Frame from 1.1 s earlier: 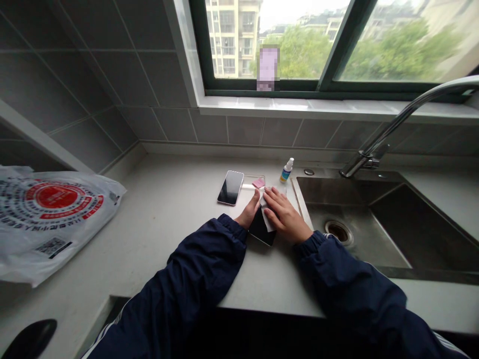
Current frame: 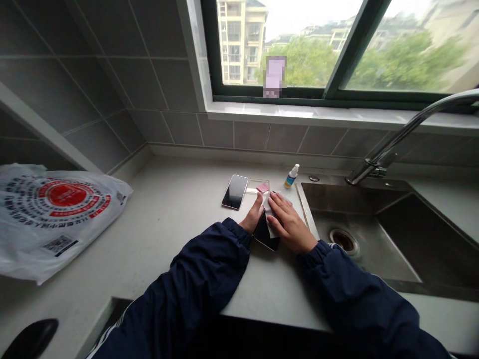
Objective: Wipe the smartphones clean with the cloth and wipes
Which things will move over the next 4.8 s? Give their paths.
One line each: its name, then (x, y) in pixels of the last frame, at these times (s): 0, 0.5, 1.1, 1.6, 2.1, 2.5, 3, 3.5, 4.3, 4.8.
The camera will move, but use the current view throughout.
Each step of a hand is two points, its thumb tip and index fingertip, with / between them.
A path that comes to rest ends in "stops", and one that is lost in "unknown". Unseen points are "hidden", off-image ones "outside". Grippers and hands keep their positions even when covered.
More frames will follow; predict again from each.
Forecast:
left hand: (261, 192)/(282, 194) (263, 192)/(280, 194) (261, 194)/(282, 197) (261, 193)/(281, 196) (262, 193)/(283, 197) (260, 193)/(282, 194) (250, 190)/(281, 202) stops
right hand: (269, 218)/(266, 197) (268, 218)/(266, 198) (268, 218)/(266, 198) (268, 218)/(266, 198) (271, 215)/(268, 196) (266, 222)/(262, 201) (265, 239)/(253, 230) (268, 218)/(264, 200) (265, 237)/(255, 228) (271, 223)/(258, 215)

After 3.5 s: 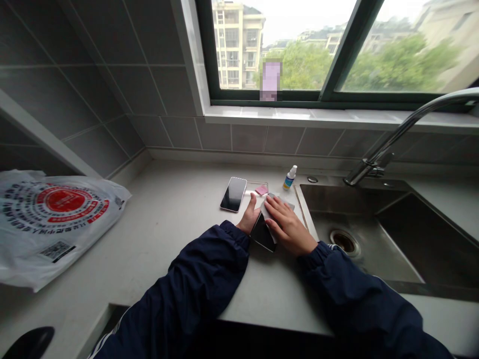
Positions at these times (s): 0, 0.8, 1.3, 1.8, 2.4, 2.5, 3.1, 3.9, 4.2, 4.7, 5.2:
gray cleaning cloth: (276, 212) (268, 218) (272, 217) (276, 211) (267, 223) (267, 223) (280, 212) (269, 222) (268, 223) (278, 214) (278, 211)
right hand: (267, 221)/(262, 202) (263, 239)/(253, 230) (269, 226)/(256, 218) (266, 224)/(263, 203) (262, 254)/(250, 239) (263, 250)/(251, 238) (271, 217)/(267, 200) (263, 243)/(252, 231) (264, 244)/(252, 235) (271, 217)/(264, 205) (267, 221)/(264, 201)

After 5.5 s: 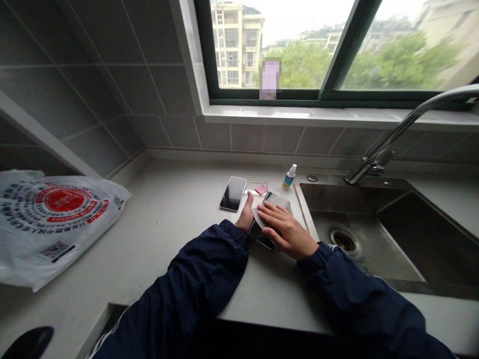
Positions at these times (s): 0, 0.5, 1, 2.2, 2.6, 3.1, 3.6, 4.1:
gray cleaning cloth: (271, 215) (268, 221) (278, 213) (269, 219) (279, 205) (269, 216) (268, 217) (283, 209)
right hand: (263, 230)/(255, 212) (265, 240)/(253, 236) (271, 215)/(265, 202) (264, 236)/(251, 226) (272, 214)/(270, 195) (261, 234)/(253, 214) (260, 237)/(249, 226) (276, 210)/(272, 195)

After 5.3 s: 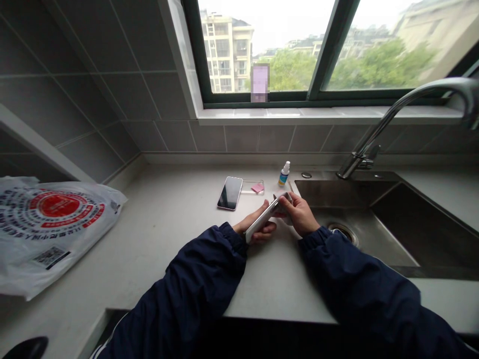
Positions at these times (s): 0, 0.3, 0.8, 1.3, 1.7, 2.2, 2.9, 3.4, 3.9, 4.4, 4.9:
gray cleaning cloth: (285, 208) (288, 207) (293, 197) (259, 205) (269, 202) (262, 217) (260, 214) (263, 203) (261, 205) (263, 206) (268, 200)
left hand: (267, 200)/(281, 225) (265, 199)/(288, 219) (264, 199)/(283, 204) (248, 191)/(272, 194) (248, 190)/(275, 194) (243, 190)/(271, 195) (242, 189)/(271, 194) (244, 189)/(272, 192) (246, 190)/(273, 194) stops
right hand: (280, 197)/(277, 199) (280, 196)/(278, 198) (303, 184)/(288, 189) (262, 223)/(254, 206) (262, 218)/(260, 197) (261, 233)/(250, 223) (261, 234)/(250, 222) (262, 221)/(254, 206) (262, 226)/(252, 212) (264, 221)/(255, 214) (264, 217)/(259, 200)

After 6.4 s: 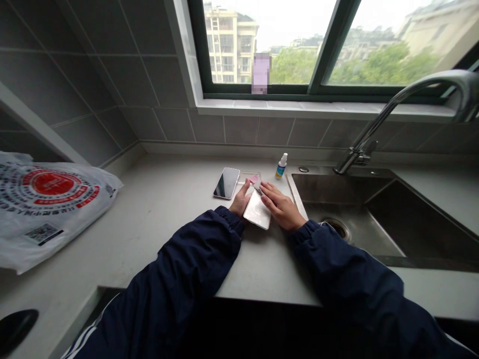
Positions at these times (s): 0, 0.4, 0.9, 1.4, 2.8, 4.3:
gray cleaning cloth: (266, 193) (258, 200) (272, 196) (258, 194) (269, 195) (265, 195)
right hand: (262, 198)/(257, 186) (254, 213)/(245, 207) (263, 197)/(261, 184) (255, 210)/(247, 195) (262, 199)/(261, 180) (256, 208)/(256, 187)

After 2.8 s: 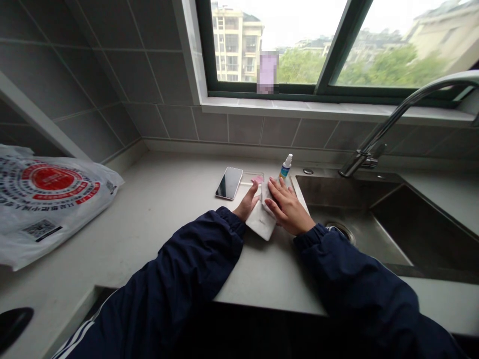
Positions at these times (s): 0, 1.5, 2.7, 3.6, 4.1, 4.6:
white-backed smartphone: (265, 213) (260, 204) (265, 181) (255, 186) stops
gray cleaning cloth: (272, 196) (268, 197) (269, 217) (264, 222) (271, 220) (270, 221)
left hand: (257, 183)/(279, 189) (245, 178)/(275, 183) (251, 183)/(256, 173) (265, 196)/(255, 173) (263, 203)/(256, 182) (259, 204)/(254, 187)
right hand: (265, 201)/(265, 181) (259, 210)/(260, 188) (270, 199)/(275, 181) (262, 205)/(261, 192) (268, 199)/(265, 197) (267, 199)/(264, 196)

